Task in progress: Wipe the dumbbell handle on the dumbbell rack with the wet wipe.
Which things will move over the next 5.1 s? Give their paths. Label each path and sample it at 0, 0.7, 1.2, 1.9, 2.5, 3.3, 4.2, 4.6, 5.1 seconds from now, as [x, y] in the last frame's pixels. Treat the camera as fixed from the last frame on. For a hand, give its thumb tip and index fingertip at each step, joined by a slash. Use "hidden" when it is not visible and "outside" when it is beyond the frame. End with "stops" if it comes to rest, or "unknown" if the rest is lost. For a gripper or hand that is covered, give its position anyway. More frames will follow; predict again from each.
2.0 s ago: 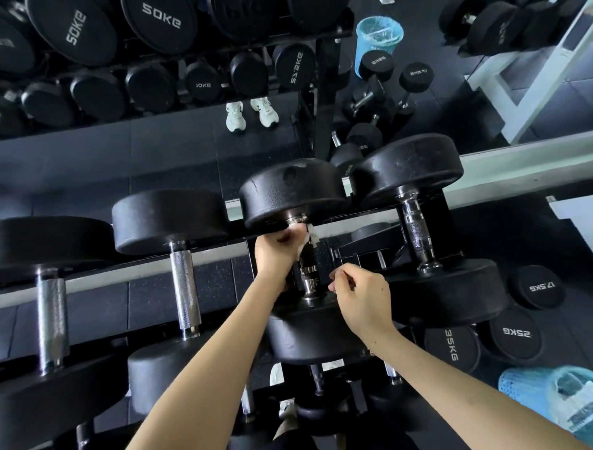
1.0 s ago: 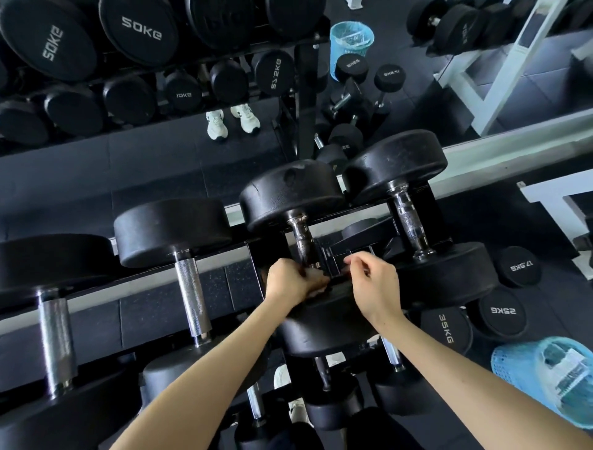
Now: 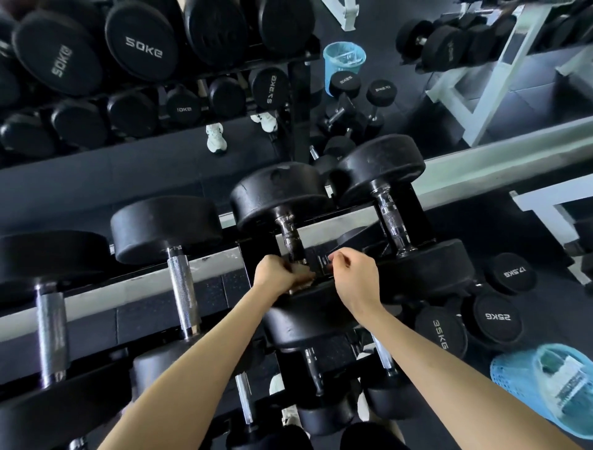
white wet wipe: [301, 280] [344, 246] [412, 193] [375, 207] [380, 203] [401, 234] [402, 243] [405, 238] [400, 244]
left hand: [313, 272]/[300, 279] [341, 241]/[349, 235] [369, 175]/[350, 169] [400, 144]/[346, 162] [389, 153]/[365, 166] [387, 148]/[358, 164] [390, 147]/[357, 165] [387, 146]/[343, 156] [398, 141]/[348, 158]
right hand: [340, 254]/[328, 262] [351, 245]/[344, 237] [417, 195]/[431, 208] [375, 197]/[384, 211] [377, 193]/[378, 202] [390, 240]/[421, 237] [393, 241]/[421, 232] [406, 245]/[406, 242] [394, 239]/[413, 234]

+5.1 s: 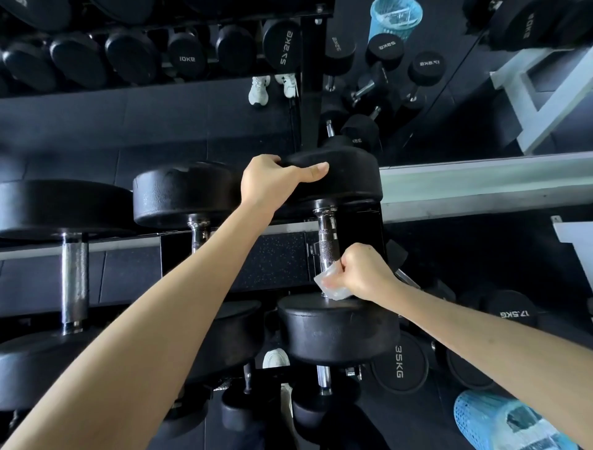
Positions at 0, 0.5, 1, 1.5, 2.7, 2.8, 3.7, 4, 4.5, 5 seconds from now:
white wet wipe: [332, 281] [329, 253] [324, 229] [330, 265] [335, 236] [334, 233] [335, 226] [335, 230] [326, 286] [330, 278]
left hand: [333, 160]/[291, 164] [335, 162]/[296, 166] [334, 163]/[299, 170] [313, 170]/[279, 158] [321, 217]/[328, 237] [324, 211]/[327, 235] [327, 211]/[331, 221] [329, 215]/[328, 230] [337, 274]/[325, 288] [345, 283]/[330, 283]
right hand: [330, 271]/[346, 274] [328, 245]/[328, 247] [313, 225]/[326, 238] [326, 257]/[351, 269] [370, 274]/[354, 278] [370, 275]/[356, 276] [372, 277]/[356, 280] stops

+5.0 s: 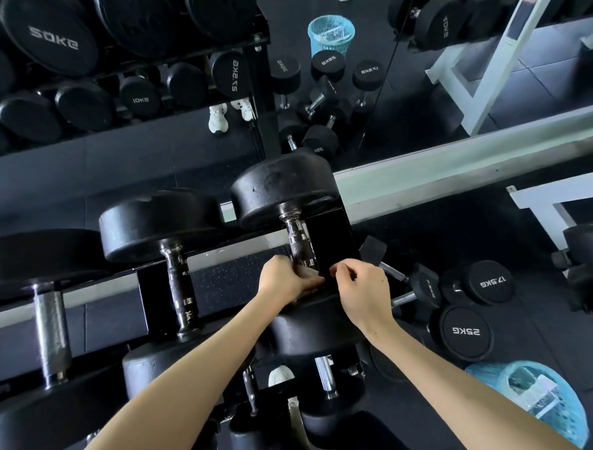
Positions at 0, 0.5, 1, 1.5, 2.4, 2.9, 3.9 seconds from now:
white wet wipe: [307, 276] [311, 278] [301, 276] [280, 279] [389, 435] [323, 349] [315, 356]
left hand: [322, 278]/[307, 280] [316, 288]/[313, 280] [314, 283]/[301, 286] [280, 282]/[282, 273] [313, 435]/[314, 423] [300, 343]/[296, 347] [308, 334]/[293, 349]
right hand: [344, 265]/[331, 275] [346, 265]/[332, 274] [347, 265]/[334, 276] [365, 282]/[355, 272] [401, 428]/[401, 429] [327, 352]/[325, 352] [314, 349]/[320, 354]

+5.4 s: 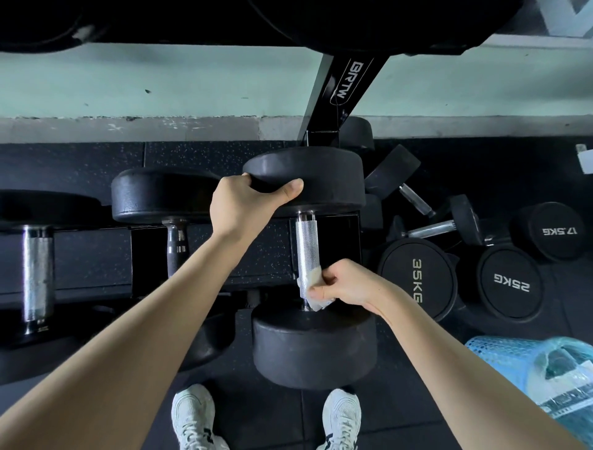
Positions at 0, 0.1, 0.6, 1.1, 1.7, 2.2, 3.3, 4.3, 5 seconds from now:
white wet wipe: [315, 289] [311, 288] [317, 255] [305, 230] [313, 283] [303, 281] [306, 228] [309, 288] [304, 283]
left hand: [300, 178]/[268, 199] [302, 179]/[269, 198] [302, 179]/[271, 196] [304, 178]/[270, 195] [304, 178]/[269, 202] [286, 261]/[281, 283] [306, 211]/[306, 218] [317, 274]/[301, 295] [320, 290]/[302, 298]
right hand: [308, 295]/[318, 299] [308, 290]/[322, 295] [309, 252]/[306, 248] [299, 233]/[298, 228] [300, 295]/[317, 302] [320, 260]/[312, 287] [348, 286]/[330, 293] stops

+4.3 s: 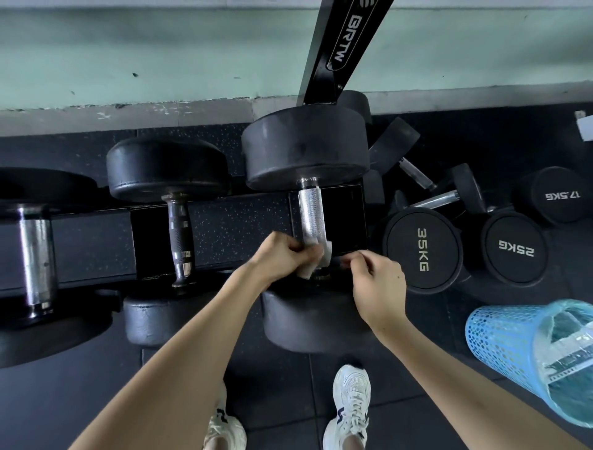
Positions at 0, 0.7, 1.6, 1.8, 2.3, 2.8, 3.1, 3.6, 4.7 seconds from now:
white wet wipe: [316, 258] [311, 253] [224, 230] [190, 233] [185, 254] [175, 224] [178, 218] [177, 219] [190, 265]
left hand: [324, 243]/[309, 265] [327, 259]/[310, 268] [132, 269]/[129, 255] [154, 283]/[130, 275] [126, 274]/[136, 278] [124, 279]/[139, 273] [125, 280]/[142, 274] [123, 281]/[144, 278] [123, 282]/[149, 287]
right hand: [358, 258]/[338, 261] [359, 255]/[340, 258] [234, 228]/[241, 239] [200, 233]/[195, 244] [173, 247]/[188, 256] [168, 207]/[180, 219] [174, 198]/[176, 214] [163, 196]/[177, 209] [180, 274]/[190, 283]

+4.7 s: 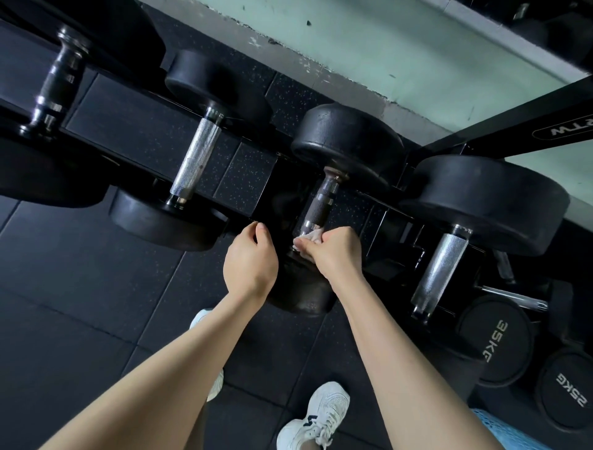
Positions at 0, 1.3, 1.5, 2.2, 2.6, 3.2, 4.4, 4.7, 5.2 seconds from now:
white wet wipe: [310, 238] [314, 210] [310, 208] [315, 210] [307, 235] [328, 203] [329, 192] [329, 191] [306, 227]
left hand: [258, 222]/[267, 236] [258, 229]/[260, 223] [258, 230]/[262, 225] [259, 229]/[262, 222] [262, 229]/[262, 228] [323, 197]/[319, 198] [334, 182]/[337, 188] [336, 184]/[338, 195] [319, 230]/[309, 232]
right hand: [297, 241]/[303, 253] [313, 193]/[336, 203] [314, 187]/[323, 211] [311, 196]/[317, 214] [305, 217]/[316, 240] [346, 203]/[334, 215] [335, 251]/[326, 246] [334, 254]/[326, 246] [333, 251]/[329, 240]

